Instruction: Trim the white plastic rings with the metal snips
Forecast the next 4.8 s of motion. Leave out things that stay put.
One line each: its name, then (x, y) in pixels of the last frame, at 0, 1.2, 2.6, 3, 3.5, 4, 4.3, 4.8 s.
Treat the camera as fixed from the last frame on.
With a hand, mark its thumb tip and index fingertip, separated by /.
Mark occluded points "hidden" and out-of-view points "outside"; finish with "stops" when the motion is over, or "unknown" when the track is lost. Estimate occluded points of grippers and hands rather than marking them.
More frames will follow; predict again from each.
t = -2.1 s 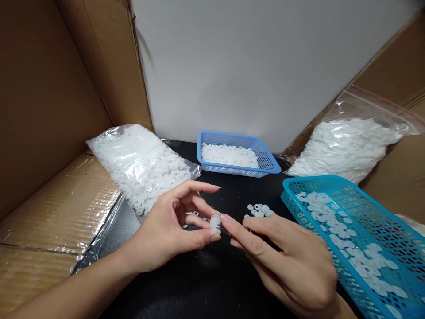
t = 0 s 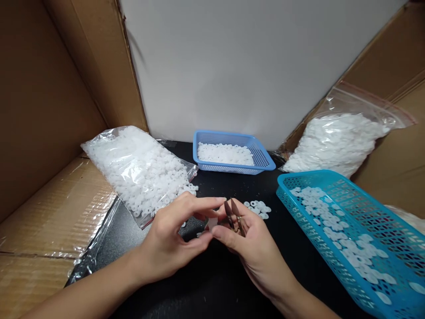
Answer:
metal snips: (234, 218) (253, 192) (225, 221) (225, 223) (225, 223) (253, 223) (243, 213) (349, 203)
stack of white plastic rings: (212, 223) (218, 226) (216, 227) (217, 230) (217, 230) (220, 226) (222, 218) (218, 220)
left hand: (216, 233)/(230, 202) (222, 229)/(220, 192) (219, 235)/(215, 202) (220, 240)/(217, 204) (221, 240)/(218, 204) (223, 237)/(224, 207) (221, 226)/(225, 208) (221, 228)/(218, 204)
right hand: (208, 228)/(216, 222) (250, 200)/(235, 174) (240, 232)/(223, 210) (239, 234)/(230, 211) (237, 233)/(221, 210) (226, 222)/(226, 218) (219, 214)/(221, 215) (321, 197)/(320, 200)

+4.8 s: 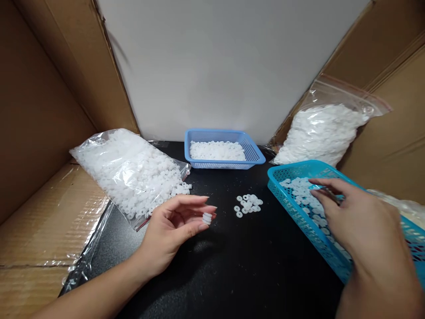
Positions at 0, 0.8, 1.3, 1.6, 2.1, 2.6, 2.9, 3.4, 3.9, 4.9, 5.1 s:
metal snips: (330, 192) (229, 207) (227, 209) (225, 209) (223, 211) (223, 211) (238, 168) (210, 195) (202, 236) (231, 203) (237, 209)
stack of white plastic rings: (207, 218) (211, 227) (211, 230) (211, 231) (209, 231) (209, 232) hidden hidden hidden hidden hidden
left hand: (209, 225)/(206, 202) (211, 233)/(218, 205) (210, 233)/(216, 202) (210, 233)/(216, 202) (210, 236)/(214, 198) (208, 235)/(214, 196) (190, 199)/(195, 189) (183, 204)/(183, 207) (177, 231)/(179, 234) (206, 216)/(204, 210) (207, 217)/(204, 210)
right hand: (306, 188)/(305, 191) (209, 225)/(214, 212) (207, 226)/(206, 210) (208, 225)/(205, 209) (212, 225)/(201, 208) (208, 229)/(199, 208) (216, 168)/(219, 172) (197, 198)/(202, 205) (190, 239)/(191, 238) (199, 213)/(205, 209) (203, 213)/(207, 211)

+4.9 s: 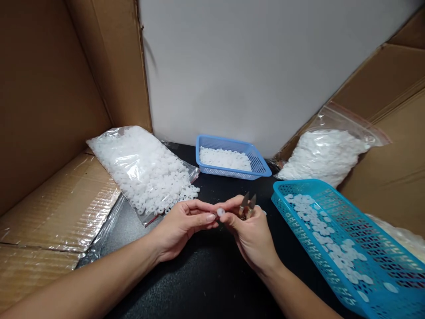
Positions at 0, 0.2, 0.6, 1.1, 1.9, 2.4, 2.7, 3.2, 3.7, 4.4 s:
metal snips: (247, 206) (253, 212) (250, 222) (245, 217) (236, 221) (239, 224) (243, 220) (243, 221) (242, 225) (240, 227)
stack of white plastic rings: (219, 214) (219, 212) (219, 217) (218, 217) (216, 217) (215, 220) (219, 221) (219, 220) (218, 224) (217, 225)
left hand: (222, 216)/(217, 211) (222, 216)/(217, 211) (223, 215)/(219, 202) (224, 221)/(220, 200) (220, 214)/(216, 197) (220, 214)/(219, 198) (222, 217)/(225, 196) (221, 216)/(224, 194) (225, 221)/(224, 196) (223, 219)/(222, 196)
right hand: (216, 212)/(219, 210) (219, 212)/(223, 212) (219, 220)/(221, 216) (218, 218)/(218, 216) (208, 228)/(214, 214) (207, 228)/(212, 216) (213, 231)/(217, 218) (211, 230)/(217, 218) (210, 234)/(215, 219) (210, 232)/(215, 222)

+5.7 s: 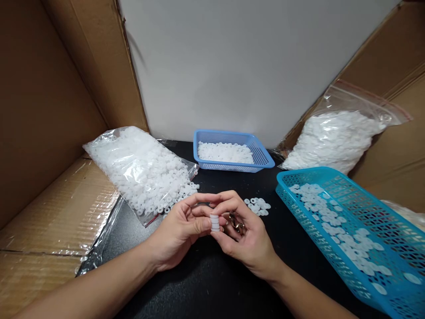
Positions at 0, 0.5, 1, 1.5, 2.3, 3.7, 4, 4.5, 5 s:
metal snips: (237, 224) (243, 221) (243, 216) (230, 216) (225, 219) (242, 216) (232, 212) (239, 224) (228, 209)
stack of white plastic rings: (214, 222) (219, 216) (215, 214) (213, 211) (214, 214) (214, 215) (215, 217) (218, 220) (212, 210)
left hand: (220, 222)/(220, 199) (225, 229)/(221, 205) (220, 224)/(219, 205) (217, 220)/(217, 202) (218, 224)/(220, 206) (221, 224)/(216, 212) (224, 227)/(222, 220) (224, 225)/(221, 197) (218, 218)/(213, 200)
right hand: (209, 230)/(211, 218) (216, 223)/(220, 214) (235, 221)/(223, 207) (235, 220)/(225, 210) (228, 219)/(219, 216) (222, 225)/(223, 207) (210, 211)/(213, 215) (221, 223)/(214, 213) (233, 216)/(231, 191)

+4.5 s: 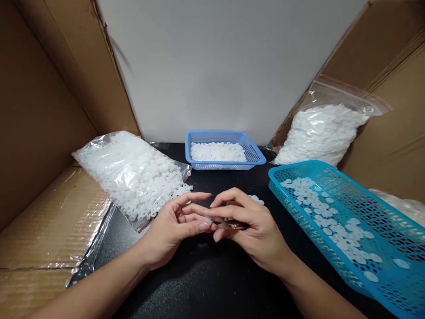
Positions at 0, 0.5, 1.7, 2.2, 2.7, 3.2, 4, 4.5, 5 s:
metal snips: (228, 225) (216, 211) (212, 222) (214, 226) (231, 206) (230, 206) (221, 212) (223, 225) (230, 217)
stack of white plastic rings: (208, 222) (200, 213) (205, 226) (205, 226) (208, 226) (208, 224) (205, 222) (207, 227) (207, 221)
left hand: (214, 227)/(212, 198) (206, 221)/(201, 203) (212, 238)/(207, 221) (211, 236)/(208, 220) (215, 238)/(205, 189) (213, 237)/(208, 197) (207, 229)/(210, 205) (213, 228)/(212, 196) (211, 227)/(209, 198)
right hand: (211, 226)/(203, 216) (222, 218)/(217, 193) (226, 224)/(211, 214) (229, 224)/(207, 212) (225, 208)/(216, 205) (220, 210)/(216, 214) (197, 228)/(208, 221) (203, 230)/(201, 227) (217, 233)/(206, 199)

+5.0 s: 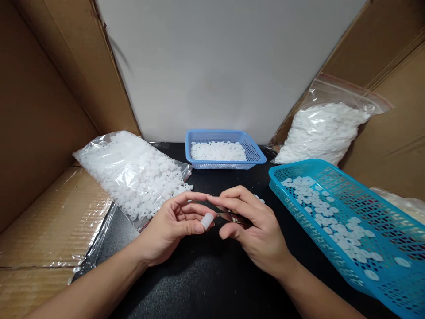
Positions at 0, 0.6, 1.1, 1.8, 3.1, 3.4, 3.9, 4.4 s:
metal snips: (230, 216) (208, 213) (208, 217) (208, 217) (228, 211) (228, 207) (225, 232) (216, 211)
stack of white plastic rings: (207, 221) (197, 209) (200, 214) (200, 215) (207, 219) (205, 222) (208, 230) (200, 212)
left hand: (212, 227)/(210, 197) (204, 213)/(194, 208) (207, 219)/(194, 215) (208, 219)/(196, 217) (213, 226)/(205, 191) (209, 231)/(212, 204) (218, 232)/(213, 197) (205, 218)/(199, 205)
right hand: (218, 232)/(206, 199) (218, 217)/(203, 199) (217, 219)/(199, 201) (217, 219)/(199, 200) (202, 221)/(212, 219) (203, 220)/(208, 218) (210, 227)/(200, 231) (222, 216)/(214, 191)

